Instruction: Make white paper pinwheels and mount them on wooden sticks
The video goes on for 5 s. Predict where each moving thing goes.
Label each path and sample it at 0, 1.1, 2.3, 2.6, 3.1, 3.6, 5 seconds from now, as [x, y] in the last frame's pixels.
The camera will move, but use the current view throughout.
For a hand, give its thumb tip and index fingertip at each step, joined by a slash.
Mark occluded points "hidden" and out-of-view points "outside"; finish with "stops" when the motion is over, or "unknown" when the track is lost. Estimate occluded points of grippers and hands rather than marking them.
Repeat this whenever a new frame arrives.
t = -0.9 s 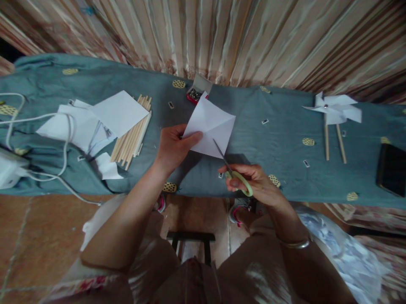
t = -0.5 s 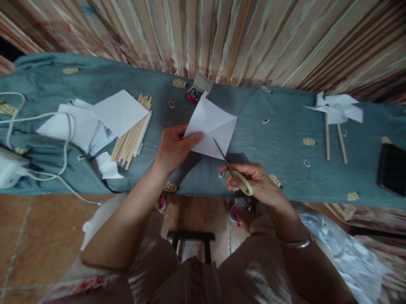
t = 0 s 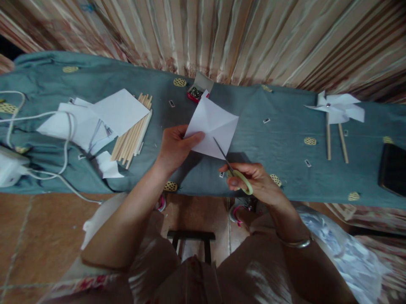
creased white paper square: [212, 128] [212, 129] [231, 157] [231, 158] [225, 138] [224, 137] [209, 124]
green-handled scissors: [230, 167] [229, 166] [282, 141] [263, 148] [259, 140] [252, 142] [226, 169]
left hand: [205, 134]/[203, 137] [206, 135]/[203, 137] [223, 159]/[220, 159] [228, 157]/[223, 156] [243, 161]/[233, 159] [227, 147]/[219, 152] [214, 132]/[208, 136]
right hand: [226, 181]/[220, 172] [225, 181]/[220, 171] [258, 154]/[264, 143] [242, 159]/[251, 150] [237, 146]/[247, 142] [233, 148]/[238, 144] [221, 185]/[219, 181]

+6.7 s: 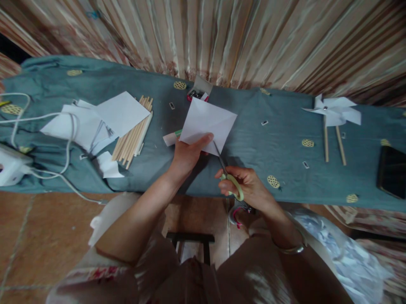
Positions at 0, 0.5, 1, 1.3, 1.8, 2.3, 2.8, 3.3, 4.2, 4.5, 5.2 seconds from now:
creased white paper square: [207, 126] [208, 125] [212, 129] [214, 130] [216, 130] [216, 132] [216, 133] [215, 133] [205, 123] [210, 122] [228, 143]
green-handled scissors: [223, 168] [224, 168] [226, 167] [227, 167] [227, 168] [227, 167] [227, 167] [227, 167] [232, 167] [255, 156] [279, 136]
left hand: [212, 135]/[208, 137] [212, 135]/[208, 134] [215, 142]/[210, 138] [217, 144]/[211, 140] [217, 146]/[212, 142] [218, 147]/[213, 142] [218, 147]/[212, 142] [219, 147]/[212, 143] [209, 138]/[204, 133] [211, 137]/[206, 134] [223, 150]/[218, 154]
right hand: [215, 184]/[217, 180] [215, 185]/[217, 180] [217, 183]/[219, 179] [217, 182]/[219, 179] [218, 180]/[219, 178] [218, 180]/[221, 178] [216, 181]/[220, 178] [217, 179]/[220, 179] [225, 184]/[227, 181] [246, 164]/[243, 167] [260, 142]/[260, 138]

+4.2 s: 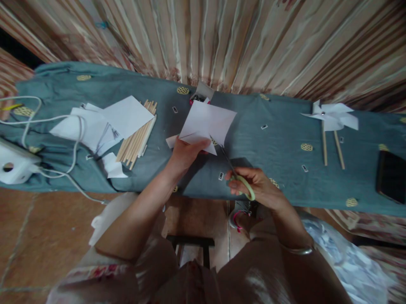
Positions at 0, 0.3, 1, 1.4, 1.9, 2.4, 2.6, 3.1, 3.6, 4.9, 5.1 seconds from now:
creased white paper square: [207, 127] [212, 125] [228, 146] [232, 153] [247, 146] [235, 142] [226, 139] [206, 121] stops
green-handled scissors: [232, 169] [255, 159] [277, 140] [265, 141] [285, 138] [269, 139] [263, 139] [228, 167] [225, 166] stops
left hand: [210, 141]/[206, 136] [212, 140]/[207, 137] [223, 153]/[219, 157] [226, 156]/[223, 159] [220, 151]/[218, 156] [236, 149]/[230, 151] [222, 137]/[220, 138] [196, 124]/[205, 124] [199, 125]/[207, 126] [197, 127]/[205, 126] [195, 129]/[205, 126]
right hand: [225, 185]/[228, 183] [245, 166]/[243, 169] [260, 145]/[259, 141] [243, 149]/[250, 144] [261, 145]/[270, 141] [248, 141]/[255, 140] [244, 140]/[248, 142] [224, 172]/[217, 171] [219, 178]/[217, 177] [215, 179]/[216, 176] [214, 180]/[216, 175]

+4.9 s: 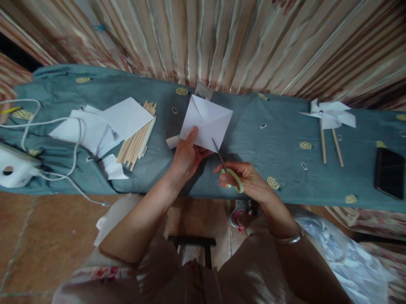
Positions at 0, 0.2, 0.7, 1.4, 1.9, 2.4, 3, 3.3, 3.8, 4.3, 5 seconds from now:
creased white paper square: [206, 123] [206, 123] [206, 123] [211, 128] [210, 128] [212, 130] [211, 130] [208, 128] [203, 129] [228, 157] [235, 143]
green-handled scissors: [224, 165] [224, 165] [223, 165] [225, 164] [224, 164] [225, 165] [225, 165] [224, 166] [242, 174] [264, 149] [266, 145]
left hand: [197, 127]/[205, 126] [195, 130]/[205, 126] [195, 129]/[204, 126] [200, 133]/[208, 131] [200, 134]/[209, 133] [203, 134]/[208, 134] [202, 135]/[209, 135] [199, 132]/[205, 133] [194, 131]/[199, 130] [223, 153]/[221, 156] [247, 160]/[239, 148]
right hand: [216, 179]/[217, 175] [215, 180]/[216, 175] [215, 178]/[217, 175] [215, 178]/[217, 173] [214, 179]/[218, 174] [213, 179]/[218, 174] [213, 179]/[217, 174] [215, 180]/[217, 177] [237, 186]/[233, 181] [245, 161]/[249, 153] [245, 150]/[251, 150]

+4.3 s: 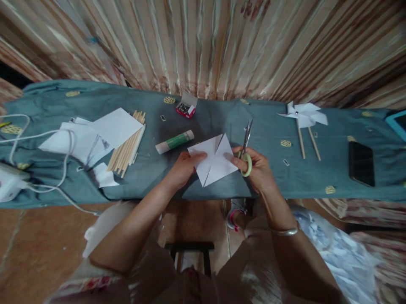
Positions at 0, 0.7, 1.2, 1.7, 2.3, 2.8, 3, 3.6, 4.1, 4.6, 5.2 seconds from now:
creased white paper square: [214, 159] [217, 145] [204, 130] [205, 133] [206, 134] [206, 134] [205, 134] [204, 134] [205, 136] [206, 138] [208, 139]
green-handled scissors: [244, 149] [245, 146] [234, 155] [222, 170] [222, 172] [220, 171] stops
left hand: [209, 155]/[207, 158] [228, 160]/[222, 150] [210, 144]/[207, 144] [209, 147]/[202, 150] [209, 148]/[204, 151] [208, 148]/[203, 151] [209, 148]/[202, 152] [209, 148]/[202, 149] [209, 150]/[205, 150] [210, 152]/[205, 151] [212, 153]/[207, 150]
right hand: [228, 161]/[233, 154] [227, 151]/[234, 151] [219, 161]/[220, 159] [220, 182]/[214, 179] [217, 183]/[214, 180] [216, 184]/[214, 180] [215, 185]/[214, 180] [214, 184]/[213, 180] stops

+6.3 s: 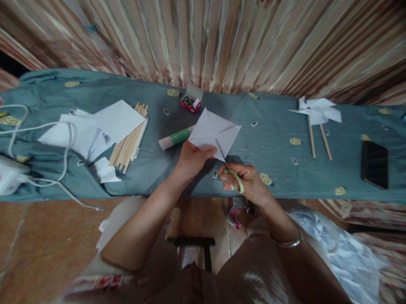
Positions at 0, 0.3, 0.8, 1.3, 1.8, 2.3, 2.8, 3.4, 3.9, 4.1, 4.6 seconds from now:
creased white paper square: [214, 134] [214, 134] [209, 132] [218, 151] [215, 153] [212, 152] stops
green-handled scissors: [227, 166] [228, 168] [250, 166] [257, 149] [252, 150] [252, 150] [252, 150] [251, 149] [256, 151] stops
green and white glue stick: [178, 137] [178, 137] [178, 137] [178, 137] [178, 137] [180, 134] [179, 134] [176, 128] [227, 152] [226, 150] [237, 133]
white glue stick cap: [165, 143] [165, 143] [165, 143] [165, 143] [165, 143] [163, 139] [163, 141] [160, 138] [202, 165] [202, 165] [175, 139]
left hand: [217, 150]/[213, 147] [217, 150]/[214, 145] [213, 146]/[209, 138] [214, 161]/[212, 161] [210, 158]/[210, 154] [174, 139]/[174, 132] [171, 144]/[169, 132] [170, 138]/[168, 135] [220, 166]/[218, 165] [216, 164]/[215, 167] [187, 142]/[181, 136]
right hand: [216, 179]/[220, 178] [218, 183]/[220, 178] [244, 181]/[241, 171] [260, 161]/[267, 148] [256, 159]/[260, 150] [255, 157]/[259, 148] [257, 156]/[257, 152] [250, 151]/[248, 146] [215, 163]/[210, 157] [216, 157]/[212, 159] [234, 135]/[232, 145]

